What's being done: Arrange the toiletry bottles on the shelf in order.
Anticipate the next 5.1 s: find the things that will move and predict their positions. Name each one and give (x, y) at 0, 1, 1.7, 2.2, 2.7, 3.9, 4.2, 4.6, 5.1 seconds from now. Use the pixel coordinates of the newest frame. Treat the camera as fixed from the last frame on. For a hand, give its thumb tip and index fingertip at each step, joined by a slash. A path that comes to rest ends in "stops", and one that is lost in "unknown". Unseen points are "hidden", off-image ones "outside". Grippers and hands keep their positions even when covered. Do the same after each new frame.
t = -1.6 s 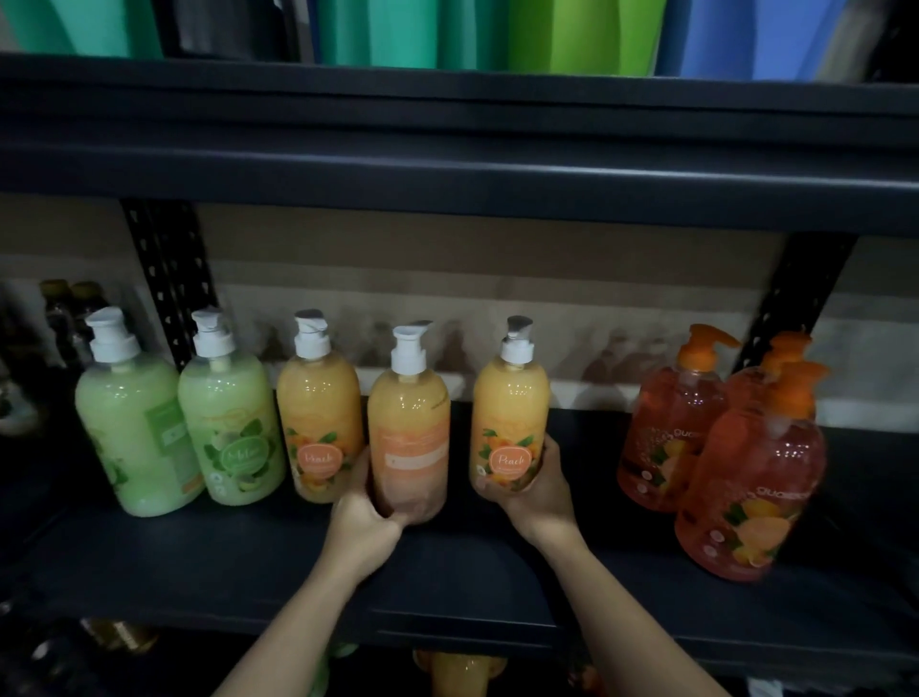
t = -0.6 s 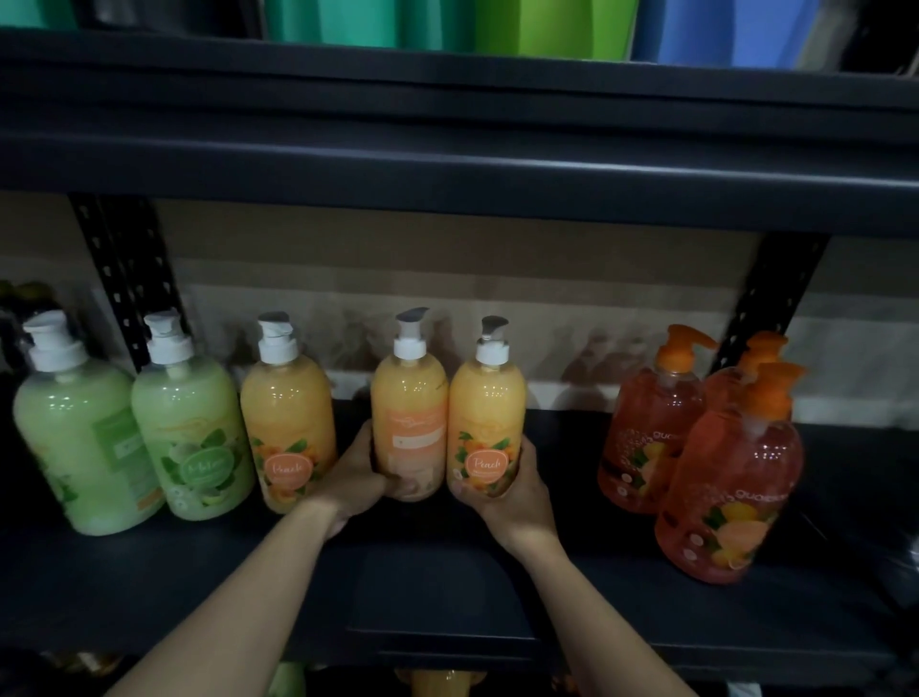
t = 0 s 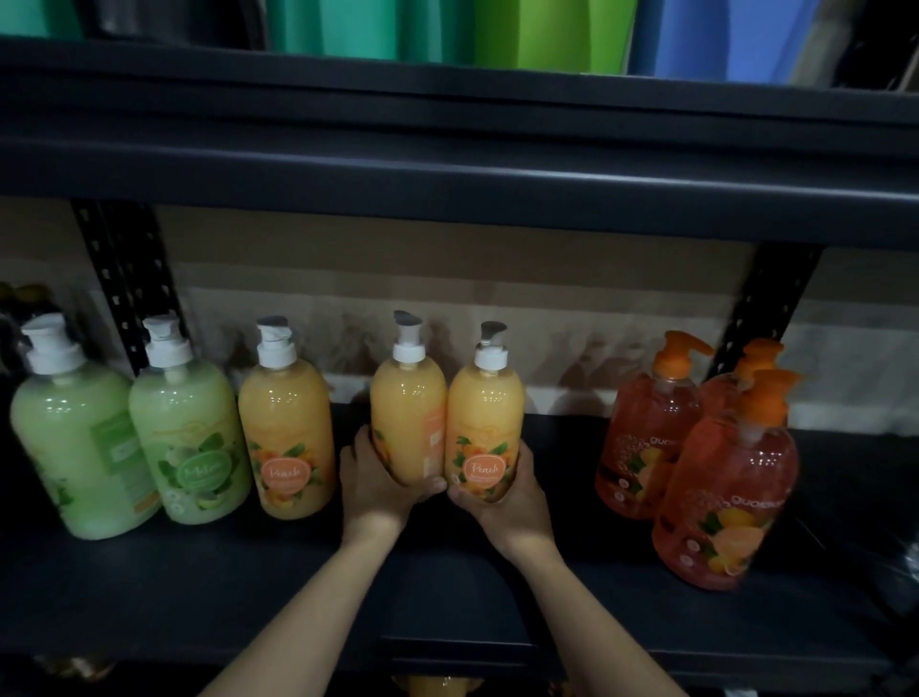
peach soap pump bottle: (408, 412) (410, 420) (400, 418) (399, 419) (398, 417) (382, 417) stops
peach soap pump bottle: (484, 423) (486, 423) (477, 419) (476, 418) (475, 418) (487, 401) stops
peach soap pump bottle: (287, 431) (287, 431) (287, 431) (287, 431) (287, 431) (287, 431) (286, 422) (285, 433) (357, 484)
left hand: (454, 490)/(376, 428) (433, 504)/(400, 451) (424, 490)/(388, 438) (419, 488)/(389, 444) (417, 484)/(388, 445) (280, 567)/(246, 516) (279, 571)/(247, 511) (280, 567)/(243, 511) (298, 589)/(271, 513)
right hand: (446, 491)/(497, 436) (448, 488)/(488, 438) (439, 480)/(493, 431) (442, 481)/(491, 433) (440, 480)/(488, 432) (265, 507)/(349, 456) (232, 492)/(325, 438) (245, 509)/(314, 454) (310, 569)/(380, 501)

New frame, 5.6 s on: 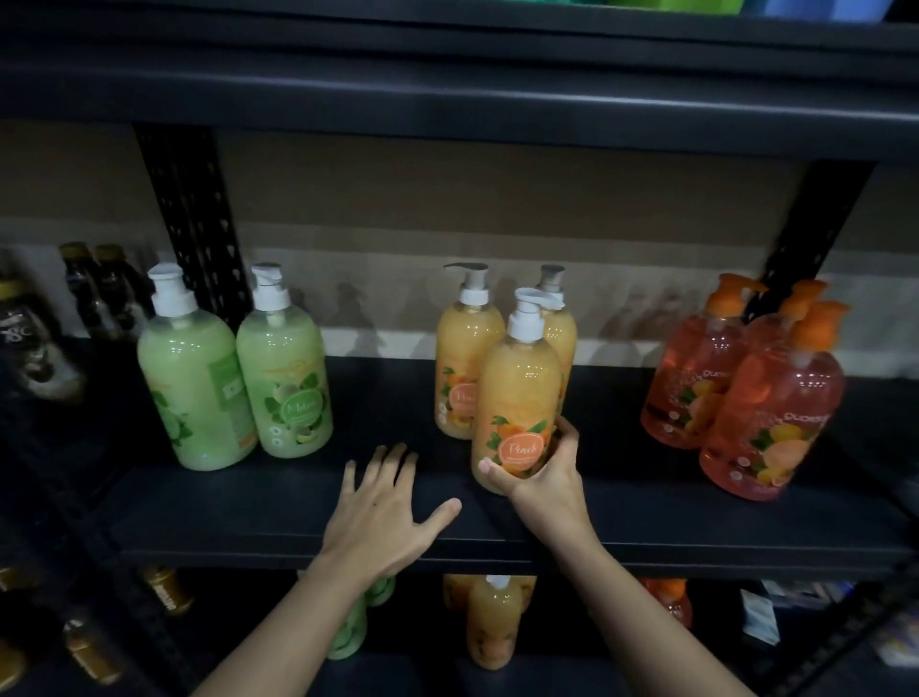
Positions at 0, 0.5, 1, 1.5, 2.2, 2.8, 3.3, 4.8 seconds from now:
green melon soap pump bottle: (195, 382) (195, 382) (195, 382) (195, 382) (195, 382) (198, 375) (206, 378) (238, 353)
green melon soap pump bottle: (284, 374) (284, 374) (284, 374) (284, 374) (284, 374) (288, 374) (290, 372) (330, 356)
left hand: (455, 499)/(413, 444) (457, 498)/(413, 443) (458, 497)/(413, 443) (458, 497)/(415, 444) (319, 485)/(317, 477) (261, 431)/(176, 397) (250, 445)/(192, 395) (287, 426)/(235, 386)
right hand: (479, 462)/(546, 412) (477, 456)/(542, 406) (478, 457)/(533, 407) (478, 457)/(532, 409) (435, 497)/(486, 468) (261, 452)/(322, 388) (265, 448)/(297, 394) (282, 419)/(343, 383)

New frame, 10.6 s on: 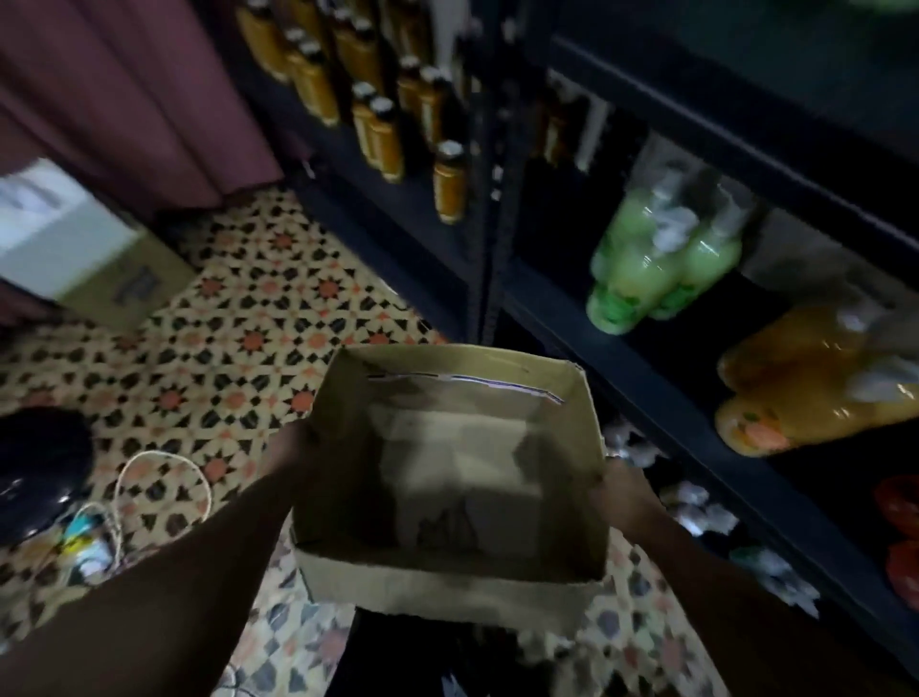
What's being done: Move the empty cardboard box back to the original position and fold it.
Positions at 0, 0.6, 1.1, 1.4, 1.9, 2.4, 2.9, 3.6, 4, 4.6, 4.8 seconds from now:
cardboard box with tape strip inside: (452, 481) (111, 285) (27, 168) (10, 127) (79, 192) (116, 219) (130, 228) (72, 186) (72, 186) hidden hidden
right hand: (590, 482)/(592, 492) (324, 247)/(339, 252) (209, 158)/(224, 166) (176, 127)/(191, 134) (202, 189)/(219, 195) (221, 209)/(232, 214) (226, 215)/(237, 219) (185, 184)/(197, 179) (148, 81)/(170, 78) (354, 208)/(392, 226) (443, 382)/(486, 409)

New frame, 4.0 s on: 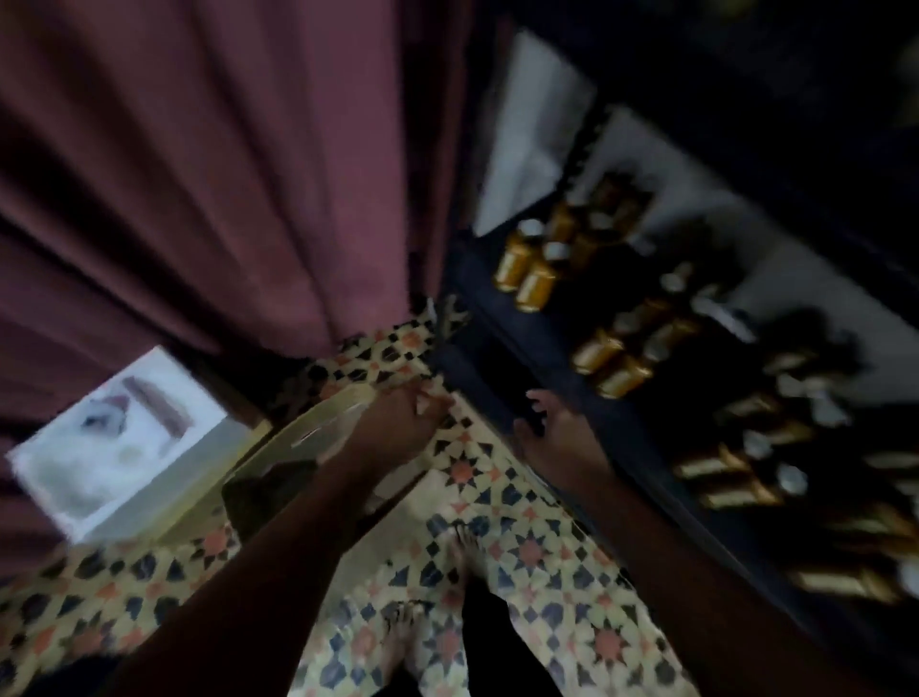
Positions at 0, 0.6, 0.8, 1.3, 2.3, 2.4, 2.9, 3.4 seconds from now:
left hand: (449, 391)/(437, 383) outside outside unknown
right hand: (516, 417)/(526, 392) outside outside unknown

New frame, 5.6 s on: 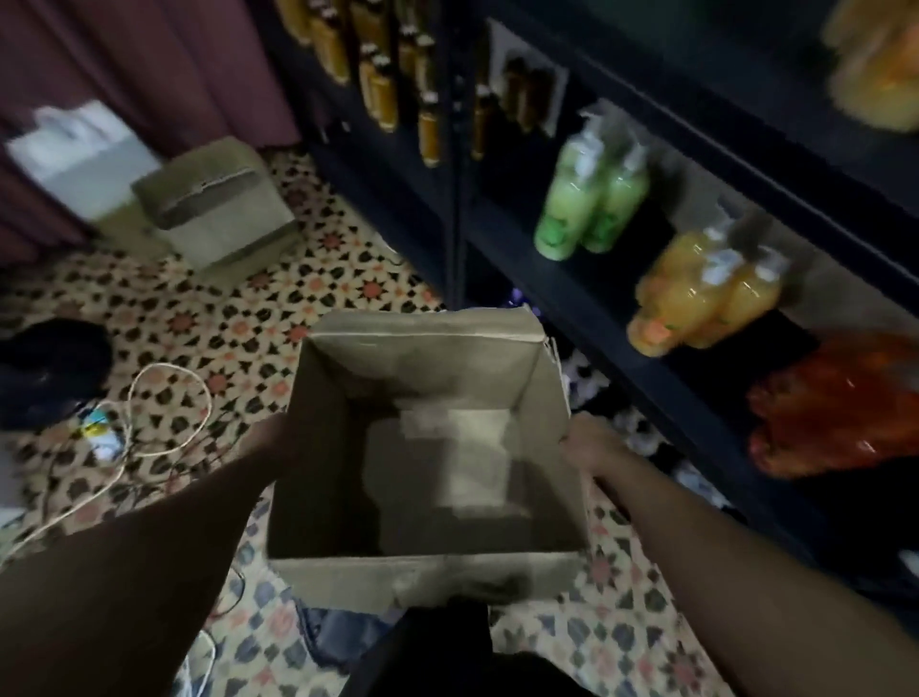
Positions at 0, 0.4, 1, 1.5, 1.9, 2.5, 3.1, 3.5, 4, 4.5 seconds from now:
cardboard box with flaps: (428, 453) (341, 364) (250, 246) (201, 219) (221, 247) (256, 278) (252, 273) (249, 269) (251, 272) (256, 279)
right hand: (567, 441)/(574, 447) (451, 299)/(457, 303) (316, 158)/(326, 165) (263, 144)/(272, 156) (277, 193)/(279, 196) (301, 233)/(304, 235) (303, 235)/(308, 238) (307, 236)/(314, 239) (299, 234)/(308, 241) (302, 217)/(319, 237)

